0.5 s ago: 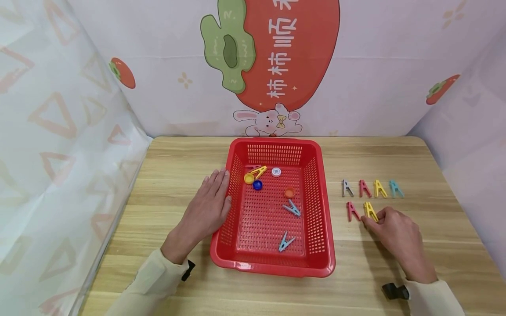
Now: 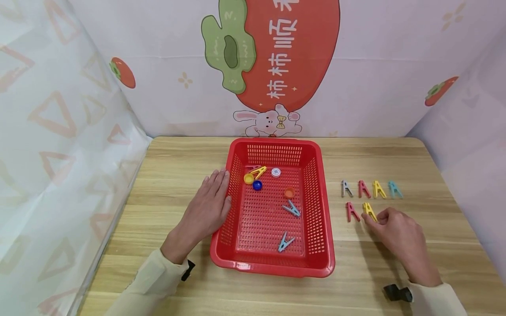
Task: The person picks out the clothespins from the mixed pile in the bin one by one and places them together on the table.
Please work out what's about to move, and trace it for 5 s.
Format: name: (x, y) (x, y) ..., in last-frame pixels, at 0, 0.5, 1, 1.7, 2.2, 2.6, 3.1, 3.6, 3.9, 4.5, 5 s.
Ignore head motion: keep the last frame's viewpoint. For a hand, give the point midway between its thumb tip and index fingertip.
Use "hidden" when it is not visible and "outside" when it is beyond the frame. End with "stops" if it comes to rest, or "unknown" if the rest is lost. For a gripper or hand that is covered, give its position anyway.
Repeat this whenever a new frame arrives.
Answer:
right hand: (374, 221) (374, 211) (359, 195) (321, 186) (293, 193) (278, 207) (274, 223) (281, 237) (286, 239) stops

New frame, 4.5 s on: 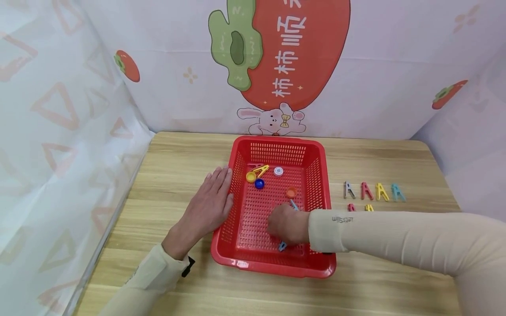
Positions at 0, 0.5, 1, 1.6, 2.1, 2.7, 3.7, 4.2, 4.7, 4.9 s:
light blue clothespin: (283, 246) (281, 244) (273, 235) (274, 223) (286, 209) (317, 199) (367, 199) (387, 211) (394, 214) (393, 214)
right hand: (288, 240) (290, 237) (286, 232) (285, 227) (296, 215) (328, 212) (377, 216) (394, 226) (400, 228) (400, 228)

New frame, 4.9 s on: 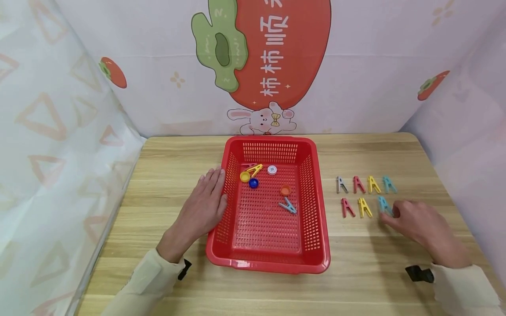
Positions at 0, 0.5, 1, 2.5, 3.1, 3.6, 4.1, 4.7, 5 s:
right hand: (392, 219) (392, 219) (389, 220) (389, 211) (361, 185) (333, 170) (300, 166) (275, 191) (274, 203)

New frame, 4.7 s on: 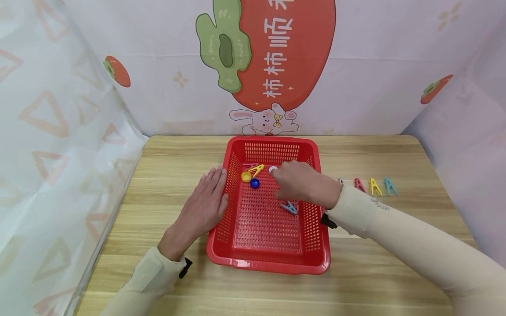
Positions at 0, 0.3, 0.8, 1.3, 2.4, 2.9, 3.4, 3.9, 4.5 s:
light blue clothespin: (289, 207) (289, 207) (289, 207) (289, 207) hidden hidden (283, 201) (297, 191) (353, 189)
right hand: (276, 191) (275, 203) (275, 205) (278, 204) (276, 202) (272, 202) (268, 198) (286, 186) (346, 178)

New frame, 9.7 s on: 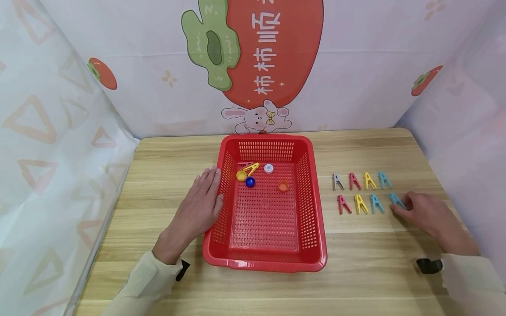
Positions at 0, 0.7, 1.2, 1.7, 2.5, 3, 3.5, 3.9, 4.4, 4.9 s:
right hand: (404, 210) (400, 210) (400, 209) (398, 207) (369, 176) (326, 160) (290, 159) (268, 159) (246, 169) (242, 170)

